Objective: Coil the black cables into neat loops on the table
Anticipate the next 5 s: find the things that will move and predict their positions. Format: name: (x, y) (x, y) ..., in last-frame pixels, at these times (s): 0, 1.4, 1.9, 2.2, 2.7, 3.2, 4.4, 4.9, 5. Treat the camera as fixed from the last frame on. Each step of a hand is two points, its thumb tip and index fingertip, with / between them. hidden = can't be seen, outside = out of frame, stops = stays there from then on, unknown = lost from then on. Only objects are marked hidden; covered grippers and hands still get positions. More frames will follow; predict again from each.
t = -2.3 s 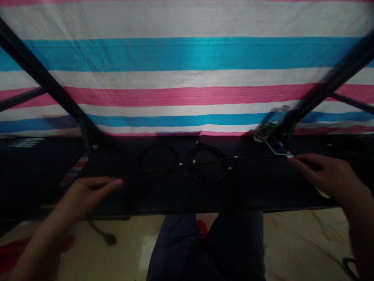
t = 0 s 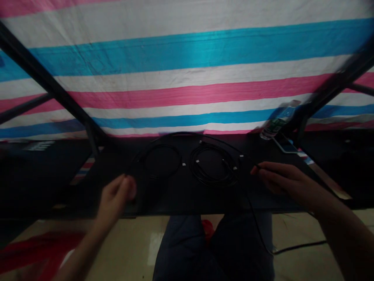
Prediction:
black cable: (190, 134) (209, 186) (188, 218) (214, 208) (213, 213) (209, 199) (199, 182) (193, 182) (197, 176)
left hand: (130, 178)/(134, 186) (190, 174)/(186, 163) (219, 221)/(222, 202) unknown
right hand: (259, 170)/(253, 173) (217, 217)/(214, 238) (214, 197)/(209, 197) (230, 181)/(222, 188) (226, 184)/(224, 192) (245, 174)/(239, 171) (220, 175)/(215, 167) (222, 169)/(221, 176) (226, 165)/(222, 173)

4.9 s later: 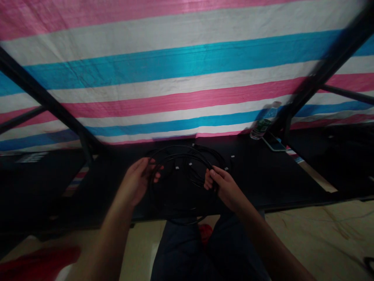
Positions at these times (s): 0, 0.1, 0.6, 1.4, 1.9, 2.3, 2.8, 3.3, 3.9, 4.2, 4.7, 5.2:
black cable: (182, 183) (186, 178) (185, 180) (166, 190) (168, 194) (161, 181) (156, 161) (157, 165) stops
left hand: (151, 159)/(154, 162) (154, 165)/(156, 167) (158, 173)/(162, 177) (139, 182)/(138, 199) (143, 184)/(140, 196) (129, 175)/(124, 189) (127, 171)/(127, 170) (132, 169)/(140, 166) (140, 167)/(138, 157) (139, 167)/(135, 161) (203, 193)/(205, 182) (196, 185)/(196, 175)
right hand: (209, 170)/(209, 177) (212, 165)/(210, 174) (205, 168)/(206, 167) (184, 183)/(185, 187) (184, 177)/(189, 186) (186, 165)/(187, 175) (183, 163)/(184, 164) (180, 169)/(177, 172) (172, 171)/(169, 170) (195, 155)/(193, 150) (223, 165)/(226, 160) (234, 162)/(235, 161)

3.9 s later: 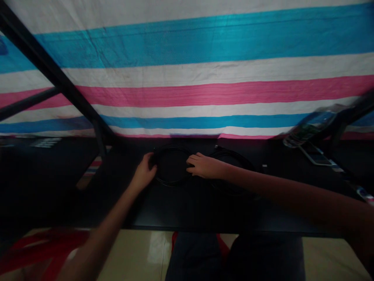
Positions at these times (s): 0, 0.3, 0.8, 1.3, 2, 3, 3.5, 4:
black cable: (235, 173) (235, 173) (235, 173) (235, 173) (244, 180) (243, 180) (264, 175) (242, 207)
left hand: (157, 165)/(155, 154) (157, 166)/(152, 159) (232, 206)/(234, 194) (223, 195)/(221, 182) (224, 178)/(220, 180) (220, 173)/(221, 168) (230, 172)/(230, 181) (212, 194)/(214, 207)
right hand: (193, 174)/(189, 172) (222, 159)/(219, 153) (251, 173)/(253, 167) (269, 173)/(269, 171) (265, 172)/(264, 171) (268, 174)/(266, 172) (317, 160)/(303, 154) (266, 201)/(263, 192)

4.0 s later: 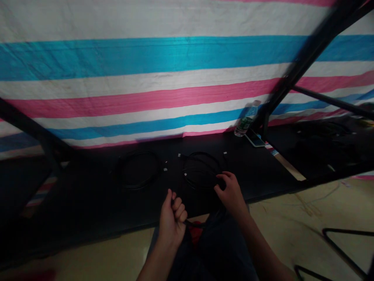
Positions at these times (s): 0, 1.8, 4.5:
black cable: (199, 194) (176, 195) (162, 193)
left hand: (170, 188)/(173, 200) (135, 205)/(137, 211) (76, 226)/(74, 243)
right hand: (218, 184)/(216, 178) (201, 190)/(203, 198) (211, 181)/(228, 186)

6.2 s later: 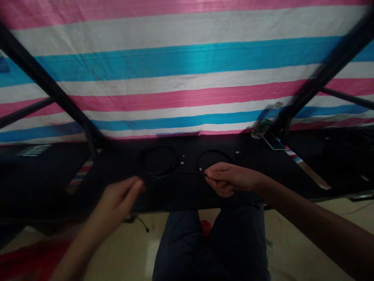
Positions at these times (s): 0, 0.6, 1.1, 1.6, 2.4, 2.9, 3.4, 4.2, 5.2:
black cable: (176, 174) (180, 187) (173, 194) (174, 191) (192, 177) (186, 169) (192, 133) (187, 177) (177, 177)
left hand: (142, 184)/(143, 195) (147, 181)/(131, 200) (111, 194)/(107, 208) (120, 193)/(120, 202) (166, 186)/(157, 199) (130, 191)/(122, 205) unknown
right hand: (207, 174)/(216, 184) (215, 194)/(221, 198) (221, 185)/(228, 194) (220, 181)/(233, 186) (219, 169)/(228, 173) (245, 148)/(248, 152) (243, 156)/(241, 160) (186, 196)/(185, 190) (190, 191)/(186, 193)

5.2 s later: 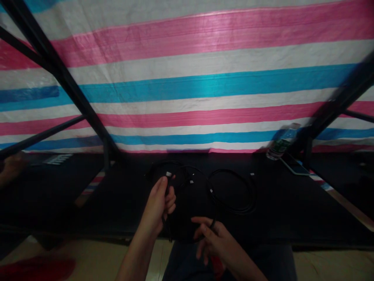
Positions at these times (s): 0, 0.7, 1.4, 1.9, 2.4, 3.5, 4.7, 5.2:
black cable: (188, 199) (188, 205) (195, 197) (209, 155) (199, 174) (200, 184) (206, 194) (204, 206)
left hand: (171, 176)/(173, 178) (193, 182)/(188, 175) (192, 168)/(191, 168) (188, 202)/(193, 212) (171, 170)/(180, 172) (170, 169)/(174, 182) (194, 184)/(194, 172) (201, 188)/(197, 189)
right hand: (202, 218)/(196, 218) (199, 184)/(194, 186) (208, 172)/(208, 178) (241, 141)/(238, 146) (224, 177)/(221, 185) unknown

